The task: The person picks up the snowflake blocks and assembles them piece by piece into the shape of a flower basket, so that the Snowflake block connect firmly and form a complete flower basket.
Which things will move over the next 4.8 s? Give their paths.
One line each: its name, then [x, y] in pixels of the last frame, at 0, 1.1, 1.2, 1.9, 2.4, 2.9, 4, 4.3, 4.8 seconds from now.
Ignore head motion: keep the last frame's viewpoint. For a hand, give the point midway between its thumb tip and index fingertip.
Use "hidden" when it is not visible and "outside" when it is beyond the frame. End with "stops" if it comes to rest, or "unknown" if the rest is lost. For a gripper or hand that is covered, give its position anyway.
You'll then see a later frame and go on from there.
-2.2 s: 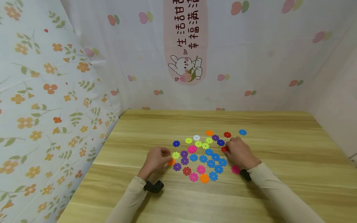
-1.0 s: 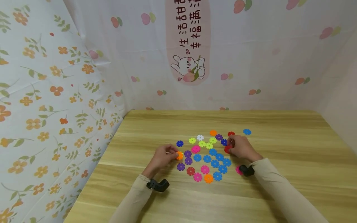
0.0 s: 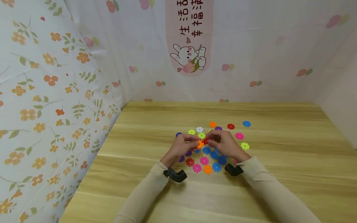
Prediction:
red snowflake block: [205, 142] [197, 138] [197, 138] [201, 139] [203, 141] stops
blue snowflake block: hidden [225, 153] [225, 152] [207, 143] stops
blue snowflake block: [222, 160] [222, 160] [222, 160] [222, 160] [222, 160] [222, 160] [211, 144] stops
left hand: [201, 142] [197, 139] [198, 140] [204, 140] [205, 140] [205, 141] [209, 146] stops
right hand: [209, 142] [228, 154] [228, 153] [210, 142] [209, 144] [210, 143] [216, 145] [213, 145] [212, 146]

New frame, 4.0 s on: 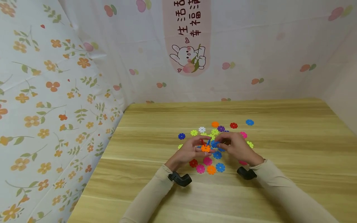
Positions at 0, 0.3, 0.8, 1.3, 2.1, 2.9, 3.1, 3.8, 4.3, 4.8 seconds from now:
blue snowflake block: [209, 142] [209, 142] [209, 142] [204, 140] [204, 140] [207, 139] [203, 139] [201, 141] hidden hidden
blue snowflake block: [214, 144] [213, 145] [212, 144] [210, 141] [210, 141] [212, 140] [210, 140] [206, 141] hidden hidden
blue snowflake block: [221, 149] [221, 149] [221, 148] [221, 148] [216, 144] [214, 143] [214, 143] [212, 145] hidden hidden
blue snowflake block: [218, 155] [218, 155] [218, 155] [218, 155] [218, 155] [218, 155] [218, 155] [219, 155] [212, 146] [214, 144]
right hand: [219, 145] [216, 145] [215, 146] [224, 146] [221, 145] [216, 145] [219, 144] [220, 155] [217, 147] [216, 145]

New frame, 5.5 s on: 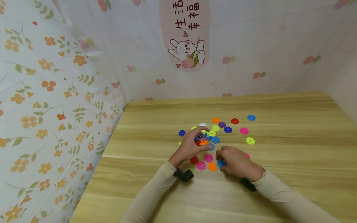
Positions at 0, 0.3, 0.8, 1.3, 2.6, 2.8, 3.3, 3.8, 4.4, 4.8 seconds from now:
red snowflake block: [198, 143] [200, 145] [205, 146] [203, 147] [204, 145] [204, 145] [203, 145] [198, 142] [201, 144] [203, 146]
blue snowflake block: [221, 164] [223, 161] [217, 140] [214, 141] [213, 139] [213, 138] [213, 138] hidden hidden hidden
blue snowflake block: [211, 147] [211, 147] [211, 147] [211, 147] [211, 147] [211, 147] [211, 147] [211, 147] [214, 150] [211, 137]
right hand: [221, 167] [223, 164] [220, 142] [217, 141] [217, 141] [216, 141] [214, 140] [214, 147] [218, 150] [215, 140]

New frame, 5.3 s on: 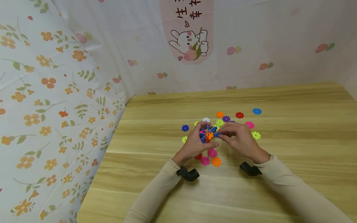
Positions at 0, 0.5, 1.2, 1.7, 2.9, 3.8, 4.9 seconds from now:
red snowflake block: [208, 140] [207, 139] [207, 137] [208, 137] [210, 135] [215, 139] [214, 140]
blue snowflake block: hidden hidden [219, 134] [219, 135] [214, 129] [218, 133] [217, 135]
right hand: [220, 136] [218, 137] [224, 135] [223, 135] [217, 133] [226, 133] [257, 137]

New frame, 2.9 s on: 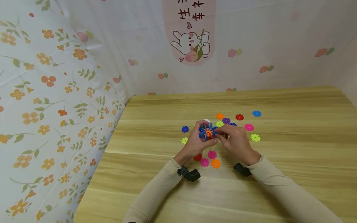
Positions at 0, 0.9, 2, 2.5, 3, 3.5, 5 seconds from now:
red snowflake block: [210, 137] [216, 141] [214, 141] [214, 140] [215, 141] [218, 141] [215, 137]
yellow-green snowflake block: [255, 138] hidden [258, 136] [231, 132] [223, 133] [222, 134] [216, 129]
right hand: [217, 134] [226, 135] [256, 139] [234, 131] [226, 133] [224, 133] [223, 125]

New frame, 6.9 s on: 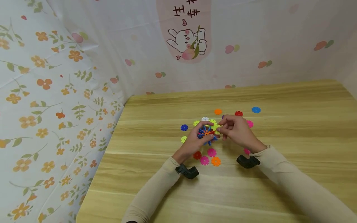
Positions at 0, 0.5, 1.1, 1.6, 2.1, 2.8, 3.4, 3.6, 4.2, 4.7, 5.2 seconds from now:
red snowflake block: [211, 133] [203, 128] [205, 128] [206, 128] hidden hidden hidden hidden hidden hidden hidden
yellow-green snowflake block: [210, 123] [199, 121] [199, 120] [200, 121] [204, 123] [202, 122] [196, 123] [197, 123] hidden hidden hidden
yellow-green snowflake block: [216, 128] [207, 124] [208, 123] [209, 122] [213, 125] [211, 123] [203, 123] [204, 123] hidden hidden hidden
orange snowflake block: [216, 161] [215, 161] [215, 161] [221, 141] [219, 131] [217, 130] [212, 125] [212, 125] stops
pink snowflake block: [247, 151] [247, 151] [247, 151] [247, 151] [247, 151] [247, 151] [249, 147] [239, 142] [222, 132] stops
left hand: [215, 129] [208, 128] [210, 128] [211, 128] [216, 131] [214, 130] [211, 130] [212, 130] [216, 129] [218, 130] [213, 131]
right hand: [220, 128] [219, 160] [219, 164] [224, 140] [222, 130] [229, 131] [249, 150] [239, 143] [223, 130] [223, 132] [220, 128]

